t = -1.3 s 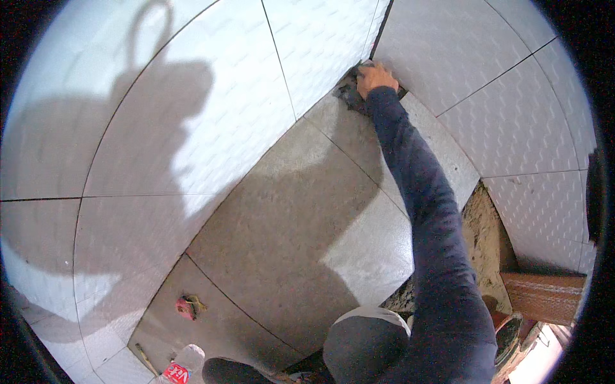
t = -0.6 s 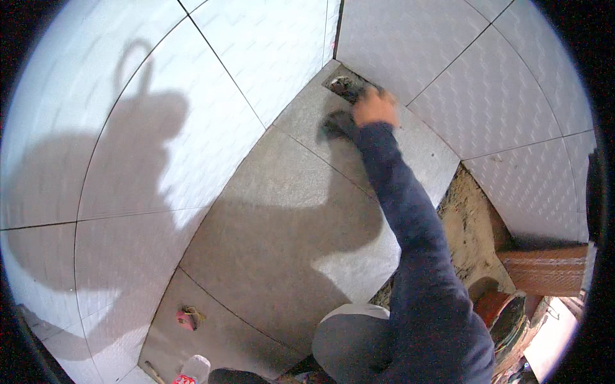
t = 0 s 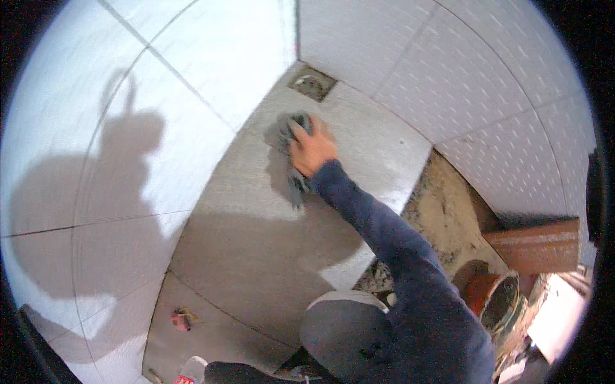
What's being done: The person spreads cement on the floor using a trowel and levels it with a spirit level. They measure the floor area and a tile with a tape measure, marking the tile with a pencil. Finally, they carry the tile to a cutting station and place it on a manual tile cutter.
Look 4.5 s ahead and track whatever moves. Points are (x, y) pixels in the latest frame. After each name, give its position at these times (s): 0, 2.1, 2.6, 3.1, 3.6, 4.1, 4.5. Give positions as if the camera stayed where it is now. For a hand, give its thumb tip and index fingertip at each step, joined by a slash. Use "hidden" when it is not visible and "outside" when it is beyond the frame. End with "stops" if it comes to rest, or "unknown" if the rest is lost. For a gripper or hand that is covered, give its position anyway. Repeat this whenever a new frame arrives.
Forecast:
dark grey cleaning rag: (294, 144) (376, 144) (386, 160) (383, 156) (313, 133) (246, 198) (223, 316)
right hand: (294, 142)/(294, 125) (377, 169)/(385, 157) (380, 183)/(387, 178) (387, 159)/(397, 154) (319, 136)/(325, 123) (256, 204)/(252, 192) (238, 314)/(233, 310)

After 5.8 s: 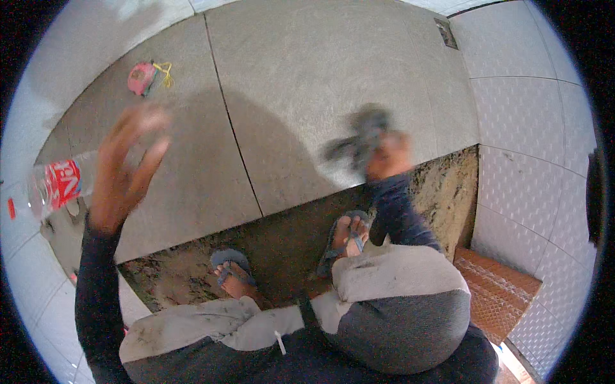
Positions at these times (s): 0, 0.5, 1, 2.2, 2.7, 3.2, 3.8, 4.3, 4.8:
dark grey cleaning rag: (359, 139) (339, 241) (451, 157) (447, 133) hidden hidden hidden hidden hidden
left hand: (158, 160)/(155, 129) outside outside outside outside outside outside (411, 348)/(418, 336) (433, 211)/(429, 211)
right hand: (382, 153)/(379, 142) (350, 248)/(350, 227) (492, 167)/(488, 134) unknown

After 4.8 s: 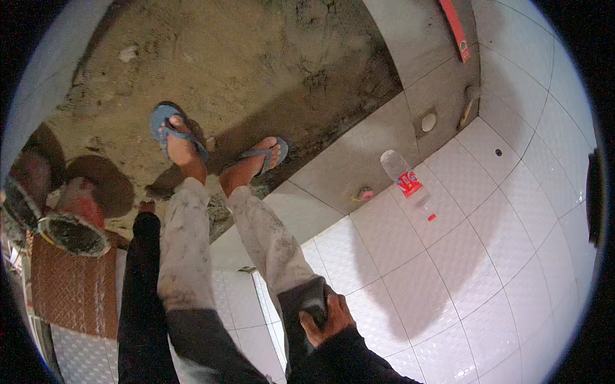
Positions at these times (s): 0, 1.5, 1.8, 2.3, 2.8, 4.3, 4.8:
metal trowel: (160, 187) (217, 146) (194, 137) (211, 194) (344, 12) outside outside
red spirit level: (452, 21) (452, 21) outside (430, 63) stops
left hand: (154, 214)/(149, 208) outside outside (396, 59)/(409, 43) (386, 40)/(357, 17) outside (441, 24)/(410, 2)
right hand: (304, 313)/(327, 284) (327, 150)/(318, 150) (346, 131)/(330, 129) (356, 140)/(352, 141) outside/(439, 5) unknown

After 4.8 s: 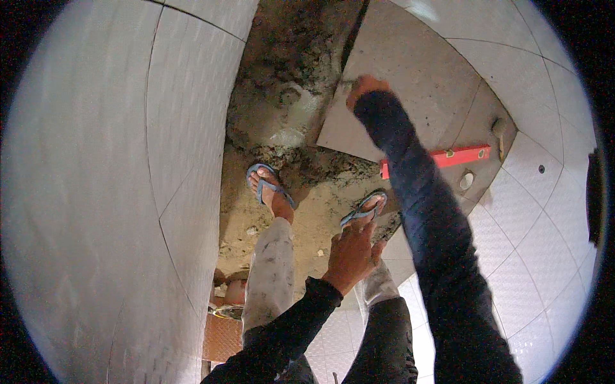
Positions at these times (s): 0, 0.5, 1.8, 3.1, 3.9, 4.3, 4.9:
metal trowel: (338, 89) (314, 158) (339, 14) (345, 94) (313, 70) (371, 86) (300, 137)
left hand: (384, 245)/(374, 224) (370, 288)/(362, 270) (377, 251)/(367, 227) (379, 275)/(370, 263) (385, 294)/(378, 282) (385, 298)/(377, 290) (387, 300)/(368, 297)
right hand: (362, 93)/(366, 87) (320, 178)/(333, 162) (340, 38)/(356, 38) (351, 125)/(362, 115) (303, 101)/(318, 85) (358, 121)/(369, 111) (297, 161)/(308, 157)

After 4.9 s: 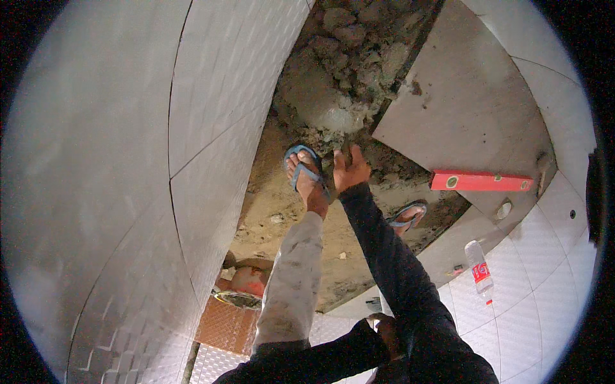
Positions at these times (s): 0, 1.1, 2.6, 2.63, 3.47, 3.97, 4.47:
metal trowel: (350, 127) (344, 43) (410, 49) (410, 54) (347, 30) (334, 71) (327, 112)
left hand: (404, 320)/(386, 312) (409, 317)/(406, 306) (415, 305)/(416, 289) (414, 307)/(415, 291) (408, 314)/(407, 300) (407, 319)/(408, 305) (410, 321)/(411, 300)
right hand: (342, 153)/(354, 151) (345, 73)/(348, 74) (409, 80)/(422, 81) (405, 82)/(417, 82) (349, 55)/(350, 68) (333, 99)/(332, 95) (335, 143)/(346, 127)

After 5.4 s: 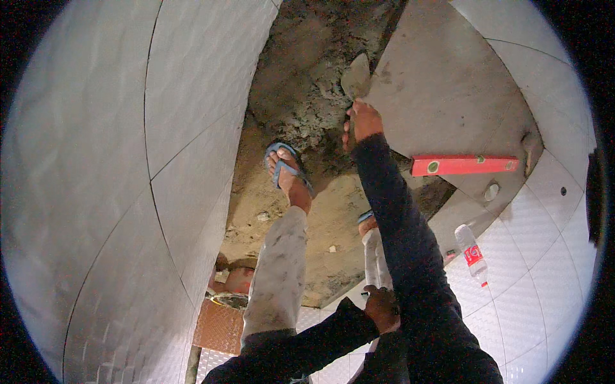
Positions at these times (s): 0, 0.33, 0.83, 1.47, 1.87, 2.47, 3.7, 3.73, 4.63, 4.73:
metal trowel: (357, 81) (284, 101) (317, 113) (381, 217) (342, 141) (304, 259) (245, 311) (245, 311) hidden hidden
left hand: (396, 317)/(395, 304) (401, 315)/(399, 303) (381, 300)/(381, 287) (318, 349)/(293, 331) (323, 335)/(306, 325) (331, 343)/(320, 336) (325, 345)/(321, 335) (325, 347)/(322, 337) outside outside/(279, 381)
right hand: (351, 107)/(350, 106) (283, 132)/(293, 116) (331, 142)/(337, 144) (378, 253)/(391, 235) (344, 201)/(343, 171) (314, 286)/(324, 265) (355, 360)/(358, 347) (355, 363)/(359, 350) (395, 328)/(400, 316) (393, 327)/(396, 317)

